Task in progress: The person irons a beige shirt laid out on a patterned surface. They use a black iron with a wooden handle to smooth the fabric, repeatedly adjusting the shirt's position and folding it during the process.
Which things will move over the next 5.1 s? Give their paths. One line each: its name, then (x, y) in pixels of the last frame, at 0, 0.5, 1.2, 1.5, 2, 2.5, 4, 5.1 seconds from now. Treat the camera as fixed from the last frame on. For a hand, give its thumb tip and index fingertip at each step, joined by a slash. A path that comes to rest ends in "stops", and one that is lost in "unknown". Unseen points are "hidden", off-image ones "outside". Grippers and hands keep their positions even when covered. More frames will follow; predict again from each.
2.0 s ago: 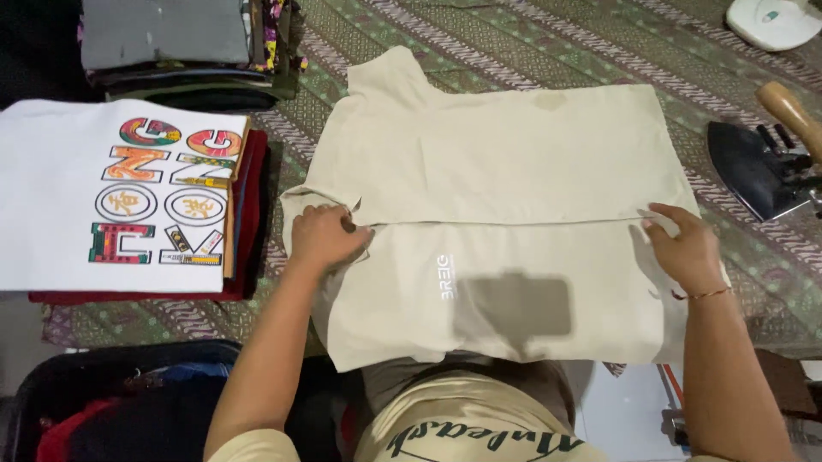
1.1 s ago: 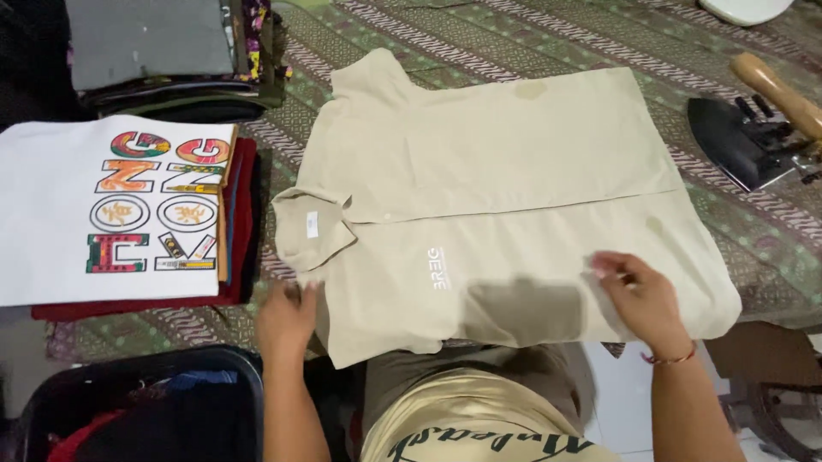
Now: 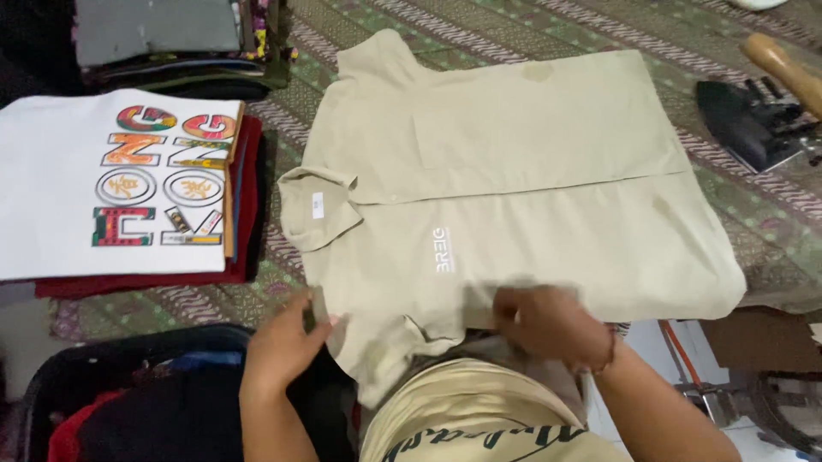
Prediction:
beige collared shirt: (501, 195) (498, 198) (490, 203) (494, 202) (497, 200) (490, 205) (486, 197) (481, 195)
left hand: (330, 324)/(309, 293) (337, 250)/(319, 238) (435, 259)/(414, 229) (435, 248)/(417, 214) (440, 249)/(420, 210) (430, 255)/(400, 220) (302, 277)/(281, 261) (345, 251)/(326, 223)
right hand: (499, 323)/(503, 322) (684, 254)/(687, 250) (679, 178)/(689, 181) (700, 179)/(693, 187) (710, 162)/(703, 165) (700, 172)/(699, 171) (689, 194)/(700, 194) (671, 162)/(679, 162)

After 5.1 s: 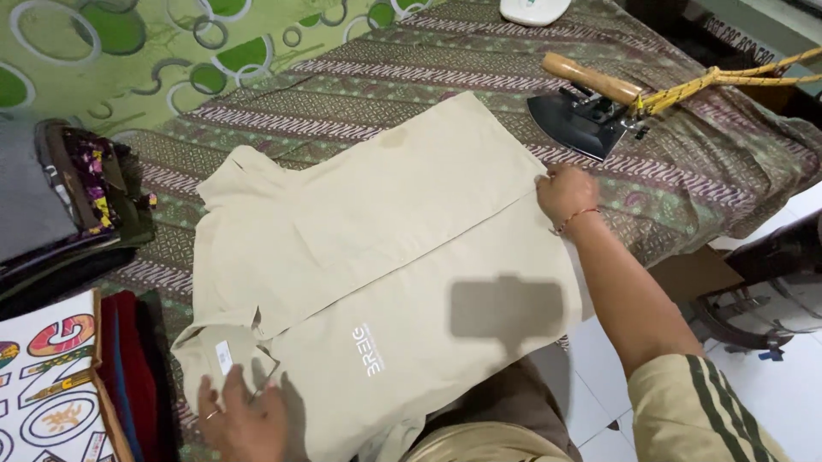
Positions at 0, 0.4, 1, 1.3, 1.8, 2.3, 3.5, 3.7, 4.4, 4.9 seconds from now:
black iron with wooden handle: (584, 113) (584, 113) (584, 113) (584, 113) (584, 113) (584, 113) (584, 113) (584, 113) (589, 129) (517, 148)
left hand: (269, 387)/(237, 368) (328, 338)/(296, 314) (334, 306)/(313, 291) (347, 265)/(326, 250) (372, 248)/(337, 219) (375, 245)/(339, 215) (411, 262)/(383, 230) (412, 261)/(385, 231) (423, 267)/(397, 238) (393, 260)/(375, 238)
right hand: (544, 181)/(551, 176) (569, 178)/(567, 174) (514, 158)/(524, 142) (489, 113)/(496, 107) (476, 100)/(482, 95) (480, 100)/(481, 96) (502, 143)/(510, 125) (503, 169)/(511, 150) (594, 105)/(609, 103) (527, 125)/(527, 104)

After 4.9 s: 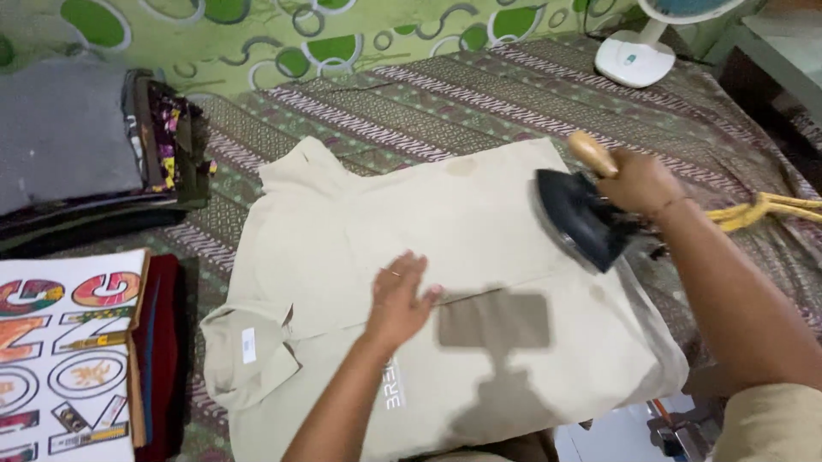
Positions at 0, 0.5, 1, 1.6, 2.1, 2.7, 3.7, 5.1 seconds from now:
beige collared shirt: (434, 305) (452, 301) (458, 297) (456, 299) (419, 295) (423, 297) (427, 299) (393, 299)
black iron with wooden handle: (591, 208) (429, 248) (395, 213) (408, 224) (405, 188) (498, 166) (398, 197) (299, 237)
left hand: (436, 291)/(423, 263) (251, 257)/(236, 264) (250, 258)/(240, 261) (262, 220)/(253, 228) (314, 173)/(318, 158) (361, 181)/(356, 176) (233, 235)/(241, 243) (212, 310)/(210, 308)
right hand: (608, 188)/(612, 166) (430, 230)/(417, 219) (392, 185)/(388, 180) (414, 198)/(407, 188) (413, 169)/(405, 158) (508, 148)/(501, 136) (404, 170)/(398, 160) (301, 210)/(301, 199)

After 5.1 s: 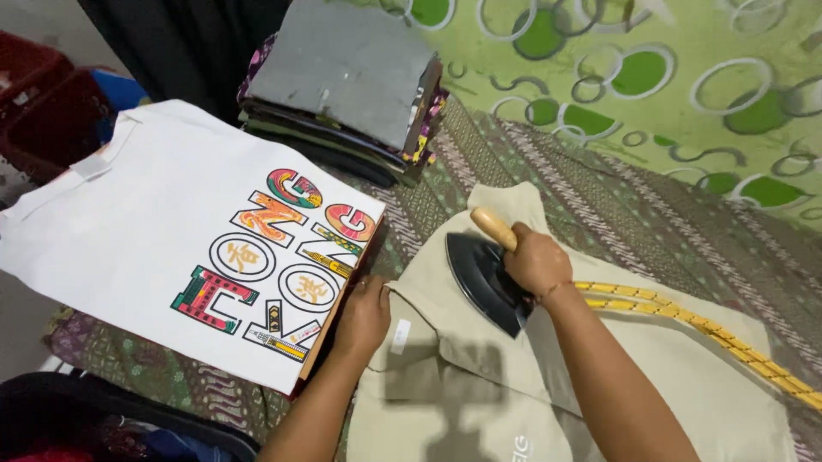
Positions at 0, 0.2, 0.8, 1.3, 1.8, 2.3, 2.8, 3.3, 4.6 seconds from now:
beige collared shirt: (572, 404) (568, 392) (575, 404) (585, 418) (591, 414) (588, 419) (603, 442) (607, 439) (613, 448)
black iron with wooden handle: (493, 273) (472, 256) (469, 268) (465, 293) (471, 267) (481, 305) (466, 300) (455, 300) (545, 350)
left hand: (388, 289)/(386, 285) (388, 286)/(387, 281) (407, 301)/(396, 289) (394, 301)/(393, 294) (409, 286)/(399, 280) (395, 276)/(391, 277) (399, 304)/(394, 294) (387, 304)/(390, 300) (434, 389)/(428, 368)
right hand: (514, 252)/(514, 240) (490, 231)/(487, 224) (484, 238)/(482, 233) (480, 267)/(471, 251) (489, 233)/(487, 228) (498, 278)/(487, 263) (479, 269)/(468, 251) (461, 275)/(446, 255) (560, 330)/(542, 305)

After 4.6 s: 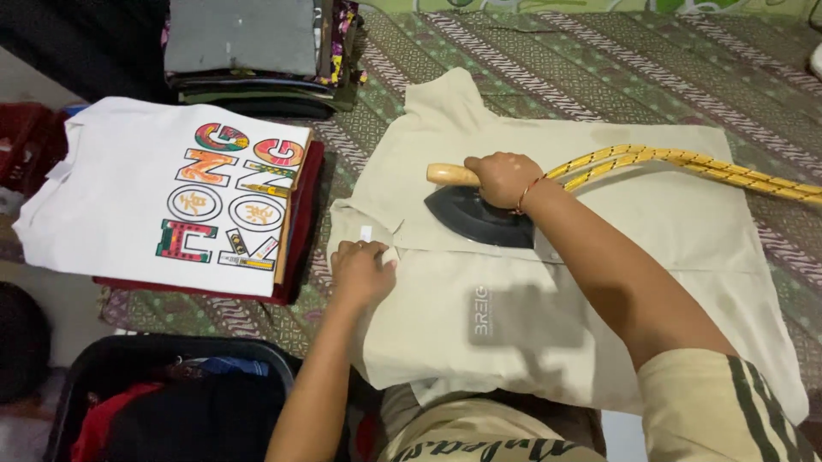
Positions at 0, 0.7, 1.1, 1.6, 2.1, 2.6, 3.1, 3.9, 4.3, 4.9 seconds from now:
black iron with wooden handle: (482, 207) (486, 207) (458, 222) (489, 197) (600, 213) (613, 220) (703, 217) (741, 225) (758, 230) (731, 165)
left hand: (393, 265)/(387, 253) (389, 253)/(387, 250) (361, 248)/(356, 235) (377, 239)/(365, 235) (395, 248)/(383, 248) (478, 269)/(468, 248) (506, 282)/(489, 258) (479, 278)/(462, 253) (491, 256)/(477, 237) (482, 257)/(471, 239)
right hand: (487, 184)/(470, 170) (494, 185)/(474, 174) (463, 200)/(435, 195) (485, 173)/(473, 162) (612, 190)/(594, 172) (621, 196)/(614, 187) (729, 195)/(715, 186) (785, 201)/(774, 195) (805, 213)/(799, 198) (770, 135)/(766, 132)

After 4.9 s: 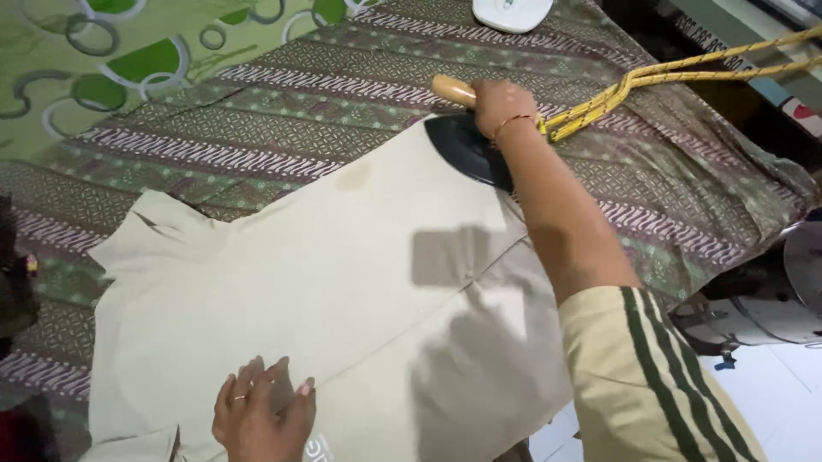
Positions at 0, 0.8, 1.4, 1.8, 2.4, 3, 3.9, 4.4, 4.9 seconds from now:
beige collared shirt: (340, 362) (368, 341) (376, 335) (362, 340) (362, 340) (362, 340) (362, 340) (362, 340) (372, 342)
black iron with wooden handle: (474, 139) (582, 132) (582, 132) (576, 133) (606, 172) (515, 241) (474, 305) (506, 333) (431, 340)
left hand: (307, 390)/(285, 374) (300, 435)/(271, 415) (299, 450)/(268, 427) (303, 442)/(273, 424) outside outside outside outside outside
right hand: (482, 101)/(479, 99) (540, 207)/(550, 214) (547, 214)/(549, 205) (569, 130)/(582, 81) (616, 147)/(624, 136) (524, 211)/(522, 196) (475, 274)/(474, 251) (512, 305)/(515, 287) (421, 308)/(422, 288)

